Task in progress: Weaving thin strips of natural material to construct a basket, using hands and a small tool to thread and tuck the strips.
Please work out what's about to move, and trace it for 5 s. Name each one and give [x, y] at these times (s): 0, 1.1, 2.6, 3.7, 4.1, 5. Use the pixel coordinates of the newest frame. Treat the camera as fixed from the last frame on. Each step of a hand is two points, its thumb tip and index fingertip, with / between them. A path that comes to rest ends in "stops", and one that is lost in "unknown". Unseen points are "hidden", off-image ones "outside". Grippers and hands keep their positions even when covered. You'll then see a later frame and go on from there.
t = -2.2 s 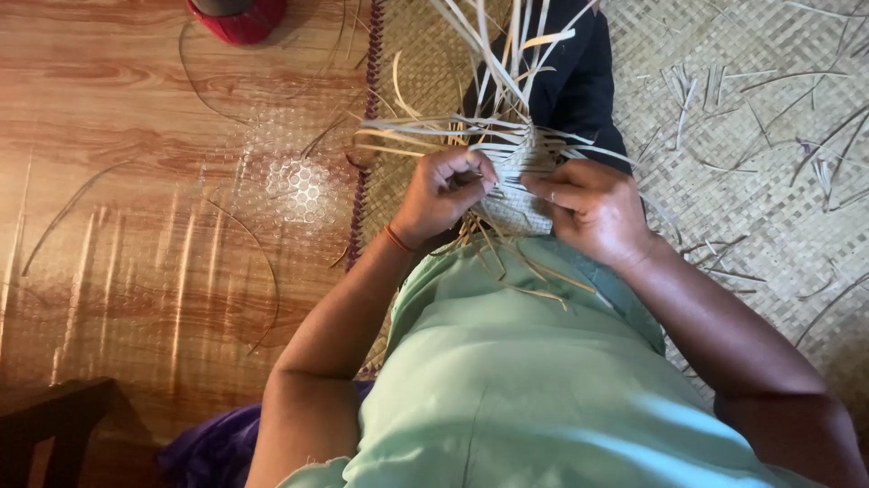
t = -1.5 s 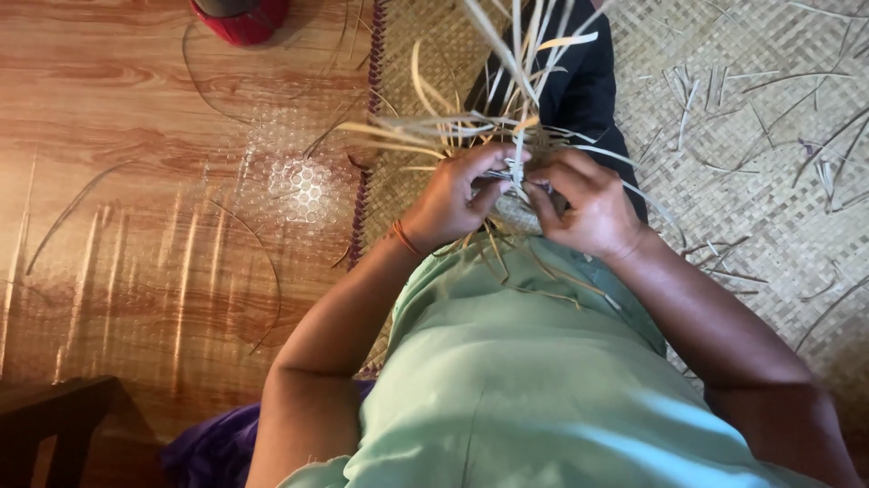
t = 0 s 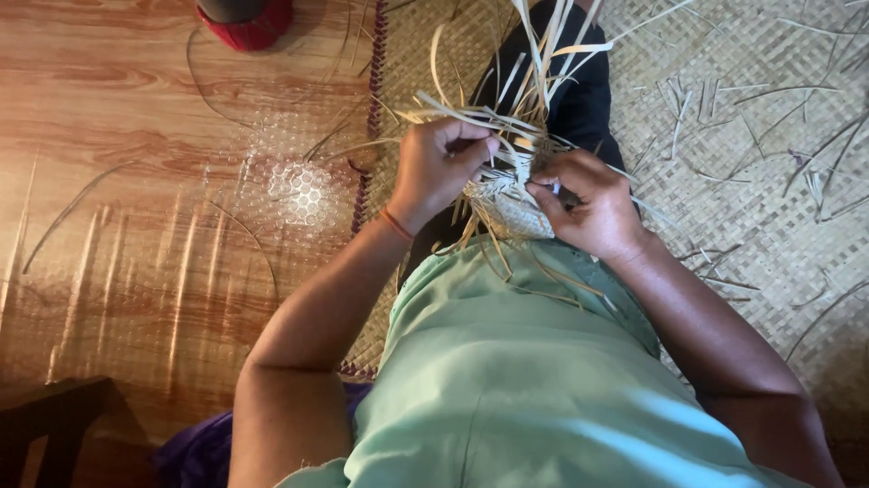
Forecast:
partly woven straw basket: [513, 187] [517, 188] [529, 187] stops
small metal weaving tool with white handle: [554, 186] [553, 187] hidden [586, 187] [575, 203] [596, 219]
left hand: [493, 143]/[489, 134] [493, 166]/[495, 160] [509, 178]/[518, 167] [499, 183]/[499, 173] [509, 193]/[503, 167] [510, 185]/[510, 164]
right hand: [532, 182]/[534, 178] [534, 181]/[533, 178] [579, 191]/[547, 184] [640, 214]/[600, 195] [624, 230]/[585, 207] [616, 232]/[588, 213]

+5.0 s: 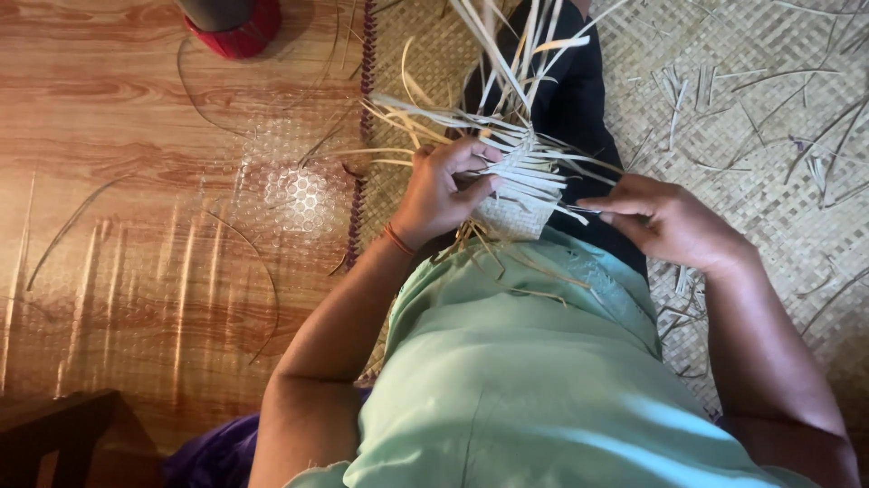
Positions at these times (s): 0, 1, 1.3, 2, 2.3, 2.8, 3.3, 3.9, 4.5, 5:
partly woven straw basket: [519, 187] [511, 188] [513, 191] [520, 187] [522, 187] [523, 185] [526, 187] [519, 184] [520, 195] [501, 188]
small metal weaving tool with white handle: [589, 210] [564, 192] [566, 182] [568, 172] [582, 181] [571, 176] [548, 160] [547, 166] [531, 153] [524, 157]
left hand: [500, 181]/[498, 160] [490, 173]/[502, 137] [491, 180]/[498, 155] [512, 188]/[511, 178] [508, 190]/[512, 182] [506, 190]/[511, 177] [512, 181]/[513, 175] [504, 193]/[513, 191] [516, 192]/[503, 174] [481, 162]/[472, 157]
right hand: [610, 222]/[580, 205] [552, 211]/[550, 204] [557, 195]/[556, 190] [553, 186]/[557, 199] [564, 171]/[561, 186] [559, 165]/[552, 173] [530, 184]/[524, 175] [522, 183]/[525, 179] [505, 167]/[510, 171] [531, 173]/[534, 163]

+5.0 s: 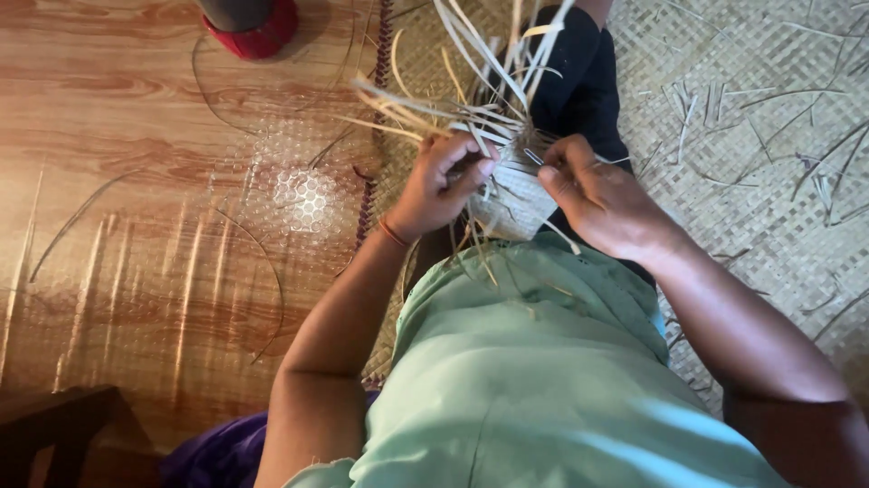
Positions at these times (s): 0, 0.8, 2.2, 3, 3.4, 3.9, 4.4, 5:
partly woven straw basket: [513, 190] [519, 185] [516, 189] [512, 188] [561, 185] [697, 188] [707, 187] [657, 140]
small metal weaving tool with white handle: [538, 160] [522, 180] hidden hidden hidden hidden hidden hidden
left hand: [495, 164]/[486, 158] [497, 179]/[505, 162] [495, 172]/[503, 161] [497, 176]/[517, 138] [423, 140]/[432, 129] [514, 188]/[518, 169] [588, 226]/[605, 216] [493, 188]/[501, 178]
right hand: [544, 175]/[547, 167] [554, 184]/[537, 183] [552, 195]/[525, 187] [530, 189]/[522, 190] [608, 178]/[619, 158] [733, 165]/[738, 147] [755, 160]/[759, 145] [737, 126]/[743, 115]

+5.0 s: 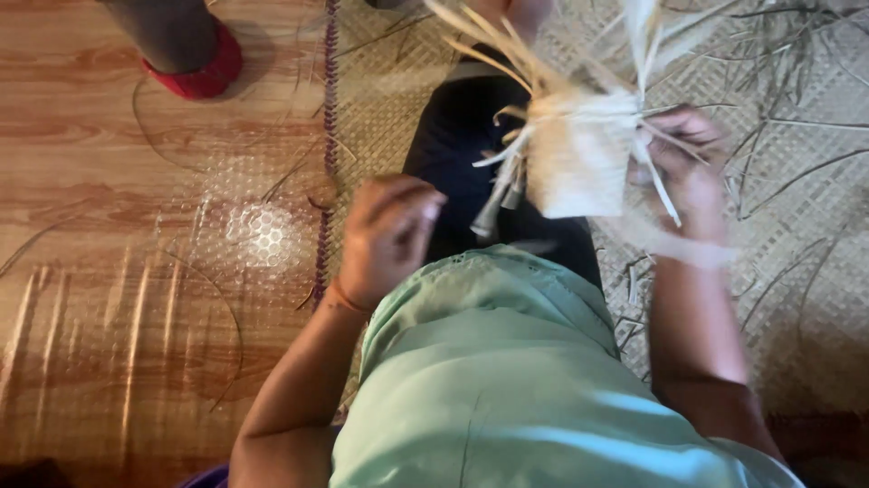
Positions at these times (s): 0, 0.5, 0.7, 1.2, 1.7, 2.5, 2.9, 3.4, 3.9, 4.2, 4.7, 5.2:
partly woven straw basket: [581, 153] [460, 210] [457, 214] [461, 217] [459, 211] [452, 205] [455, 197] [453, 211] [455, 211] [459, 211] stops
left hand: [433, 207]/[439, 198] [419, 214]/[424, 210] [435, 211]/[440, 205] [460, 219]/[452, 200] [467, 237]/[473, 227] [463, 255]/[471, 244] [484, 240]/[480, 225] [438, 192]/[444, 181] [437, 187]/[440, 180] [443, 184]/[447, 179] stops
right hand: [646, 138]/[649, 128] [488, 215]/[477, 203] [477, 216]/[474, 203] [477, 215]/[473, 206] [480, 219]/[467, 199] [467, 221]/[463, 204] [481, 215]/[475, 207] [461, 222]/[472, 207] [472, 217]/[478, 205] [479, 214]/[478, 207] [478, 214]/[487, 215] [482, 215]/[482, 214]

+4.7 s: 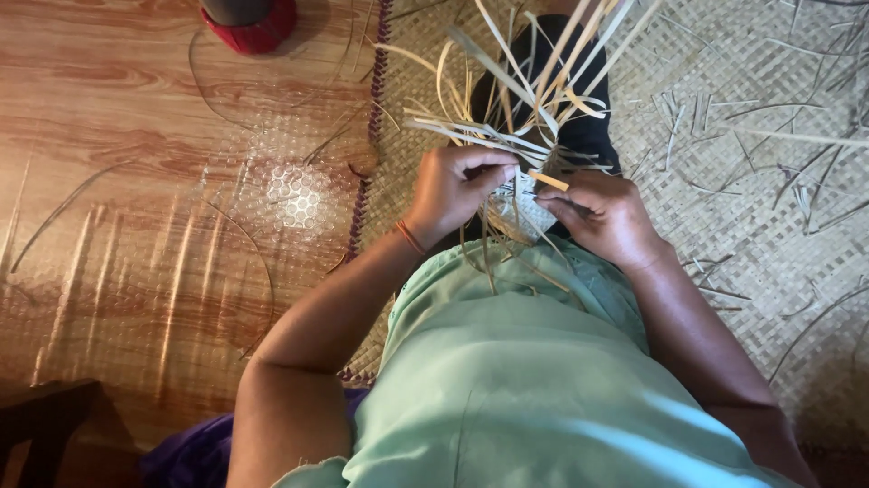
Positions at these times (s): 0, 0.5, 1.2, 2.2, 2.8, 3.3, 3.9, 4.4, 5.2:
left hand: [510, 169]/[515, 160] [512, 170]/[511, 159] [509, 178]/[516, 168] [507, 185]/[513, 178] [506, 177]/[505, 167] [500, 179]/[505, 166] [497, 192]/[508, 179] [517, 183]/[496, 202] [499, 188]/[484, 201]
right hand: [540, 200]/[549, 202] [542, 201]/[544, 200] [546, 200]/[547, 199] [547, 203]/[549, 200] [545, 201]/[547, 202] [543, 198]/[545, 201] [545, 200]/[547, 198] [554, 201]/[542, 196] [597, 205]/[554, 195]

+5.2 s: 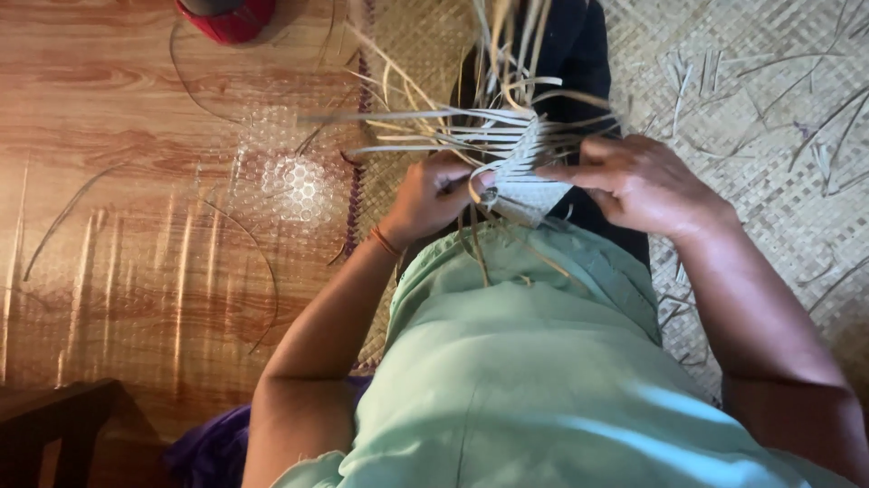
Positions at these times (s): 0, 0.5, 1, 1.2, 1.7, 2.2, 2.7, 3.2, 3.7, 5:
partly woven straw basket: [527, 176] [514, 169] [512, 166] [512, 166] [510, 169] [510, 168] [508, 166] [508, 165] [510, 165] [516, 170]
left hand: [490, 172]/[477, 186] [489, 183]/[479, 185] [489, 183]/[477, 178] [485, 180]/[476, 178] [486, 179]/[484, 173] [489, 174]/[483, 163] [485, 180]/[483, 163] [480, 184]/[485, 164] [483, 188]/[484, 170] [492, 190]/[486, 172]
right hand: [595, 182]/[549, 175] [525, 190]/[527, 183] [515, 181]/[525, 168] [511, 182]/[524, 166] [515, 184]/[524, 168] [511, 183]/[521, 165] [517, 181]/[520, 171] [516, 180]/[520, 176] [510, 190]/[521, 180] [537, 185]/[541, 181]

